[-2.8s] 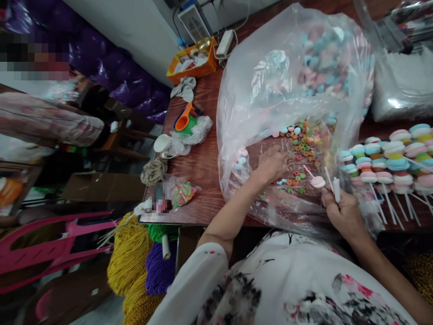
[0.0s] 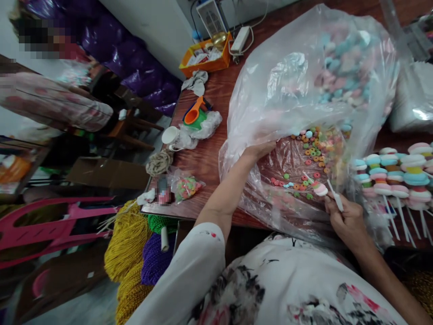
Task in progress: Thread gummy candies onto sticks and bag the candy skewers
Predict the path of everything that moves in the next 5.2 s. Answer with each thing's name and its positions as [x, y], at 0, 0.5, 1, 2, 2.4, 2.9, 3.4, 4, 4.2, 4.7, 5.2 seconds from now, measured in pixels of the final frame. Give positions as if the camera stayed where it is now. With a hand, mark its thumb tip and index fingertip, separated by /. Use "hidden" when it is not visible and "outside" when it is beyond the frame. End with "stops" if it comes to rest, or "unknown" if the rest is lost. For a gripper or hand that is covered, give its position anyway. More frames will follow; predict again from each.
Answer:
bundle of white sticks: [338, 201] [331, 204] [331, 216] [312, 216] [324, 212] [325, 214] [340, 218] [362, 198] [364, 198] [351, 197] [331, 201]
white skewer stick: [318, 188] [315, 188] [317, 195] [306, 198] [308, 194] [305, 193] [316, 198] [334, 183] [334, 182] [327, 187] [316, 189]
pink marshmallow: [320, 190] [318, 190] [320, 198] [306, 198] [309, 196] [306, 195] [316, 197] [335, 187] [337, 187] [328, 189] [319, 192]
pink and blue marshmallow: hidden [296, 169] [294, 177] [299, 182] [295, 180] [290, 183] [308, 191] [331, 176] [332, 175] [322, 179] [311, 183]
left hand: [277, 135]/[278, 135] [297, 168]/[296, 160] [299, 185]/[293, 173] [297, 186]/[301, 183] [295, 191]/[301, 183] [294, 186]/[291, 173] [308, 199]/[314, 184] [297, 144]/[302, 141] [309, 142]/[310, 140] [293, 156]/[292, 160] [290, 171]/[291, 172]
right hand: [329, 204]/[321, 200] [329, 207]/[320, 197] [336, 220]/[323, 203] [322, 219]/[307, 204] [321, 215]/[309, 205] [316, 212]/[306, 203] [318, 211]/[311, 206] [338, 198]/[336, 208] [338, 197]/[336, 207] [332, 200]/[330, 206] [329, 205]/[321, 201]

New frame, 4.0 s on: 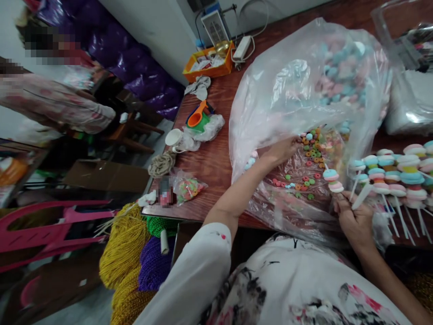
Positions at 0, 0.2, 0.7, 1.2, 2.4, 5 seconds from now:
bundle of white sticks: [361, 197] [363, 196] [351, 196] [331, 200] [329, 207] [332, 208]
white skewer stick: [334, 182] [334, 182] [327, 186] [317, 189] [312, 193] [316, 192]
pink marshmallow: [336, 187] [337, 187] [328, 189] [320, 192] [315, 196] [319, 194]
pink and blue marshmallow: [331, 176] [332, 175] [322, 179] [311, 183] [305, 187] [310, 186]
left hand: [297, 146]/[302, 143] [309, 144]/[309, 142] [294, 157]/[293, 161] [291, 172]/[292, 174] [297, 183]/[294, 168] [283, 145]/[281, 140]
right hand: [338, 197]/[336, 207] [338, 196]/[336, 206] [333, 199]/[330, 205] [330, 204]/[322, 201] [327, 209]/[317, 201] [332, 210]/[321, 200]

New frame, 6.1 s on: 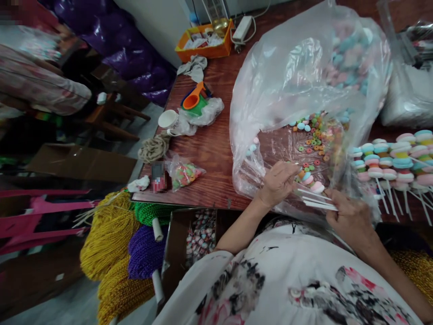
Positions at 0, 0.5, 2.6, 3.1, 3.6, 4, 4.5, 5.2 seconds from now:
bundle of white sticks: [319, 204] [323, 200] [325, 181] [343, 179] [348, 173] [343, 173] [320, 184] [324, 194]
white skewer stick: hidden hidden hidden [318, 165] [326, 162] [323, 164] [311, 177] [305, 180]
left hand: [297, 176]/[302, 171] [301, 171]/[296, 153] [305, 126]/[308, 125] [305, 126]/[309, 125] [307, 133]/[313, 129] [303, 141]/[310, 139] [305, 168]/[302, 160] [294, 161]/[291, 154]
right hand: [334, 206]/[322, 195] [334, 203]/[322, 190] [315, 179]/[310, 166] [324, 178]/[318, 172] [327, 177]/[322, 179] [327, 177]/[323, 180] [326, 193]/[313, 178] [322, 200]/[310, 187]

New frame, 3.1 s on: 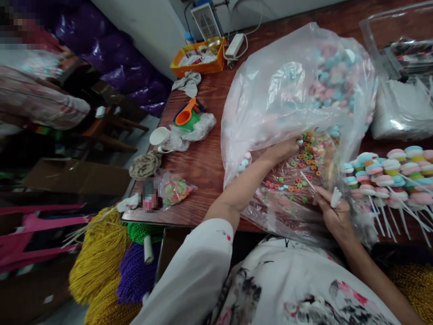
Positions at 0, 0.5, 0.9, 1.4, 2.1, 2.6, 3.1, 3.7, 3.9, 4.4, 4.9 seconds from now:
bundle of white sticks: [336, 198] [340, 191] [335, 191] [312, 204] [316, 215] [310, 210] [324, 220] [332, 204] [350, 197] [342, 191] [334, 196]
white skewer stick: [309, 182] [317, 179] [315, 182] [303, 196] [296, 200] [297, 197] [297, 200] [307, 190] [323, 180] [321, 181] [317, 186]
blue marshmallow: hidden hidden hidden [288, 184] [281, 183] [283, 185] [286, 186] [309, 193] [325, 188] [324, 185] [320, 190]
left hand: [296, 141]/[300, 140] [298, 148]/[304, 144] [294, 157]/[301, 154] [293, 192]/[291, 182] [282, 183]/[280, 174] [284, 189]/[282, 179] [286, 194]/[286, 188] [308, 203]/[316, 197] [310, 191]/[317, 181] [293, 164]/[297, 166] [302, 173]/[301, 164]
right hand: [316, 196]/[310, 190] [319, 196]/[315, 196] [319, 196]/[315, 198] [319, 213]/[304, 197] [314, 221]/[301, 207] [319, 220]/[305, 202] [303, 218]/[298, 207] [312, 206]/[306, 200] [325, 198]/[320, 200] [326, 197]/[322, 202] [324, 203]/[320, 207]

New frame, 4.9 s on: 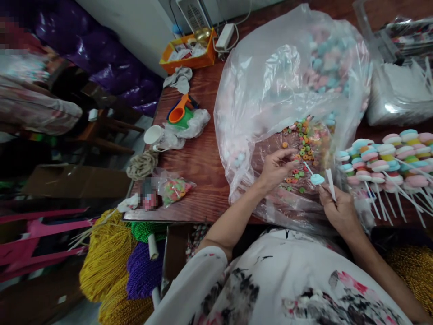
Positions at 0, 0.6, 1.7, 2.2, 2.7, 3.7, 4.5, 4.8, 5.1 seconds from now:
bundle of white sticks: [331, 184] [305, 201] [341, 182] [324, 188] [326, 189] [314, 202] [323, 200] [316, 206] [316, 203]
white skewer stick: [314, 176] [304, 189] [318, 170] [308, 177] [310, 178] [300, 187] [305, 187] [301, 191] [302, 191]
blue marshmallow: [317, 180] [306, 191] [321, 176] [311, 180] [312, 181] [303, 190] [307, 190] [301, 193] [302, 193]
white and blue marshmallow: hidden hidden hidden hidden hidden [278, 173] [291, 176] [292, 178] [297, 181]
green gummy ring: [297, 157] [288, 180] [319, 170] [307, 175] [308, 177] [297, 186] stops
left hand: [298, 163]/[298, 154] [289, 185]/[290, 181] [296, 128]/[297, 124] unknown
right hand: [321, 192]/[317, 196] [321, 210]/[309, 200] [320, 186]/[316, 189] [313, 190]/[309, 194] [315, 190]/[309, 192] [315, 209]/[303, 201] [313, 205]/[303, 199] [306, 207]/[299, 210] [306, 205]/[301, 211]

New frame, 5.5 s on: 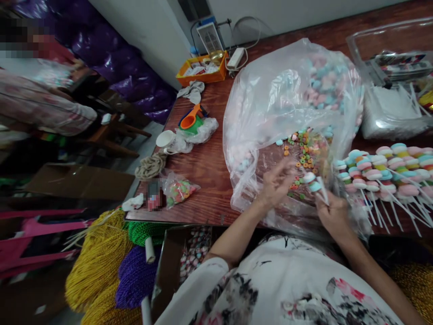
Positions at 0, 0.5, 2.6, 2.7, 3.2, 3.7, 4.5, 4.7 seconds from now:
bundle of white sticks: [324, 192] [335, 188] [326, 195] [326, 195] [324, 197] [327, 194] [312, 211] [308, 215]
white skewer stick: [313, 184] [319, 181] [314, 184] [314, 185] [313, 185] [314, 182] [307, 196] [301, 199]
blue marshmallow: [315, 187] [322, 185] [317, 187] [317, 188] [315, 189] [317, 186] [311, 199] [305, 202]
white and blue marshmallow: [309, 178] [315, 176] [312, 179] [312, 180] [309, 181] [311, 178] [302, 192] [297, 193]
blue and pink marshmallow: hidden hidden hidden hidden hidden [289, 147] [285, 178] [284, 179]
orange gummy ring: hidden hidden [308, 175] [308, 176] [306, 176] [307, 173] [296, 187] [291, 188]
left hand: [292, 175]/[295, 162] [291, 162]/[293, 163] unknown
right hand: [318, 198]/[314, 201] [324, 197]/[324, 206] [321, 199]/[315, 202] [321, 199]/[315, 202] [318, 198]/[312, 201] [320, 197]/[316, 202] [325, 217]/[310, 207] [318, 219]/[306, 215]

